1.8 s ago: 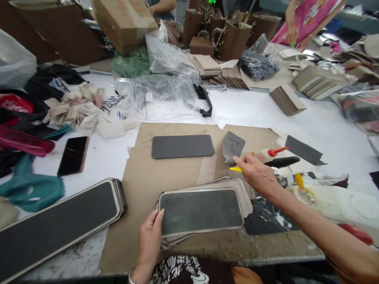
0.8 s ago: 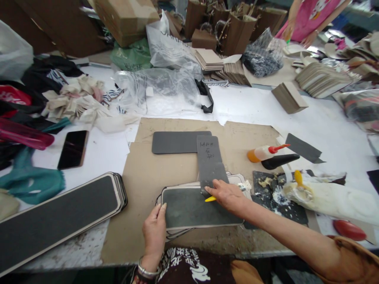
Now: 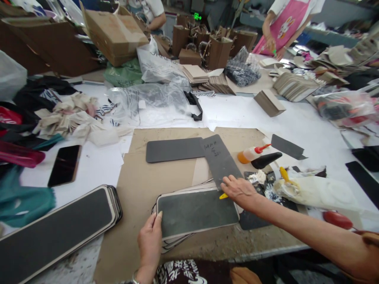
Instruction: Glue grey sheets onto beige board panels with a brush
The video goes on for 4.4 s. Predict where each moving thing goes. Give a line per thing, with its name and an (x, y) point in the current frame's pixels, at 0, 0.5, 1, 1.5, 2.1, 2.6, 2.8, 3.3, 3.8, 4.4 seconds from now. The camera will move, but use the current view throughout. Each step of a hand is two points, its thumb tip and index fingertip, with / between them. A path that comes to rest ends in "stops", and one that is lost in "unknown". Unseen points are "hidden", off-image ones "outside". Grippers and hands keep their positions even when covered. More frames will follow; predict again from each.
yellow-handled glue brush: (225, 196) (260, 133) (240, 155) (241, 200) (241, 197) (239, 195) (240, 195) (238, 197) (230, 236) (207, 232)
grey sheet with handwriting: (221, 162) (232, 130) (216, 136) stops
beige panel with green-grey facing: (197, 211) (196, 212) (194, 213) (194, 212) (194, 210) (199, 210) (201, 208) (199, 209) (208, 209) (200, 214)
right hand: (228, 187)/(225, 190) (248, 130)/(246, 129) (233, 148)/(237, 147) (239, 202)/(238, 205) (232, 199)/(236, 204) (232, 198)/(237, 204) (232, 196)/(236, 203) (231, 197)/(233, 202) (230, 232)/(222, 229) (213, 222)/(207, 215)

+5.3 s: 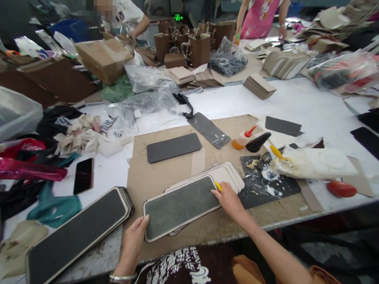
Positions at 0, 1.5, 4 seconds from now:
yellow-handled glue brush: (219, 188) (223, 186) (208, 194)
beige panel with green-grey facing: (182, 207) (188, 208) (72, 238)
left hand: (151, 216)/(150, 219) (154, 220)/(155, 220) (170, 226)/(175, 214)
right hand: (216, 190)/(217, 188) (216, 190)/(222, 195) (203, 191)/(203, 192)

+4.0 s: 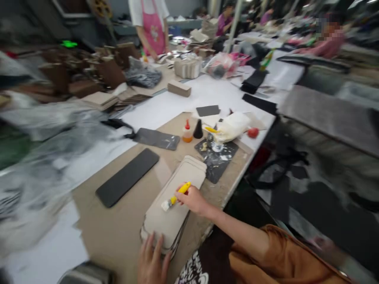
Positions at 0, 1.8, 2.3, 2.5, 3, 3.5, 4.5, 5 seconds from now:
yellow-handled glue brush: (179, 194) (220, 131) (221, 145) (210, 158) (160, 220) (184, 169) (194, 187) (159, 215)
right hand: (174, 195)/(174, 195) (219, 132)/(219, 132) (222, 144)/(219, 144) unknown

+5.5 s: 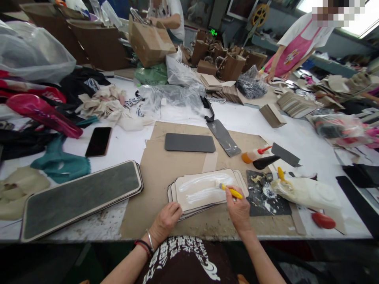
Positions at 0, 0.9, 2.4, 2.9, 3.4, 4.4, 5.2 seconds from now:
yellow-handled glue brush: (230, 190) (246, 198) (245, 142) (337, 161) (285, 174) (264, 176) (245, 183)
grey sheet with handwriting: (224, 137) (224, 137) (233, 137) (242, 158) (223, 171) (211, 174) (207, 191)
right hand: (227, 191)/(225, 188) (244, 197)/(244, 196) (246, 144)/(246, 145) (311, 158)/(313, 166) (267, 171)/(275, 182) (250, 173)/(247, 180) (237, 184)/(237, 185)

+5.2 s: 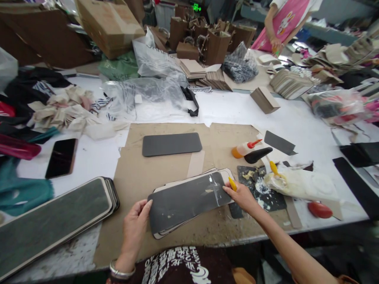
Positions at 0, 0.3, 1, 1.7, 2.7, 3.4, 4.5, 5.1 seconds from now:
yellow-handled glue brush: (233, 185) (232, 185) (256, 195) (245, 194) (163, 231) (163, 226) (179, 215) (215, 199)
grey sheet with handwriting: (189, 200) (188, 202) (177, 202) (188, 205) outside outside (134, 279) (138, 272)
left hand: (154, 201)/(151, 202) (153, 200)/(151, 202) (120, 217)/(124, 211) (144, 222)/(140, 213) (100, 274)/(123, 261) (117, 265)/(118, 273) (144, 246)/(144, 252) (153, 234)/(151, 241)
right hand: (224, 187)/(225, 188) (224, 187)/(225, 190) (238, 193)/(238, 197) (230, 195)/(229, 188) (131, 251)/(140, 253) (164, 236)/(156, 243) (173, 227)/(171, 228) (209, 203)/(202, 204)

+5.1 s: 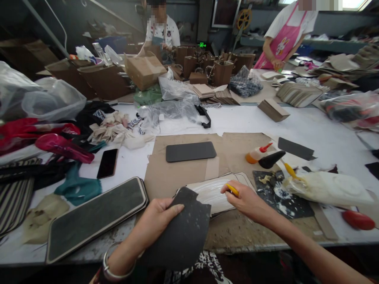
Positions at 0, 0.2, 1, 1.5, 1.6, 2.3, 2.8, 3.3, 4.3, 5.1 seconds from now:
yellow-handled glue brush: (233, 190) (243, 192) (244, 199) (247, 189) (245, 187) (241, 182) (243, 188) (243, 187) (246, 198) (305, 181)
grey sheet with handwriting: (179, 233) (179, 233) (199, 223) (209, 201) (208, 200) (206, 199) (209, 200) (210, 199) (210, 199) (264, 174)
small torn grey scrap: (230, 196) (235, 202) (230, 224) (226, 236) stops
left hand: (188, 206)/(185, 217) (188, 202)/(186, 211) (196, 234)/(195, 238) (187, 197)/(183, 205) (186, 196)/(182, 204) (185, 195)/(178, 205) (186, 199)/(181, 209) (185, 198)/(183, 207) (189, 198)/(185, 209) (203, 185)/(196, 177)
right hand: (228, 194)/(222, 195) (232, 194)/(229, 195) (228, 200)/(230, 205) (238, 189)/(243, 195) (238, 187)/(241, 192) (236, 182)/(237, 185) (238, 187)/(239, 190) (238, 187)/(240, 191) (240, 200)/(242, 199) (276, 184)/(277, 189)

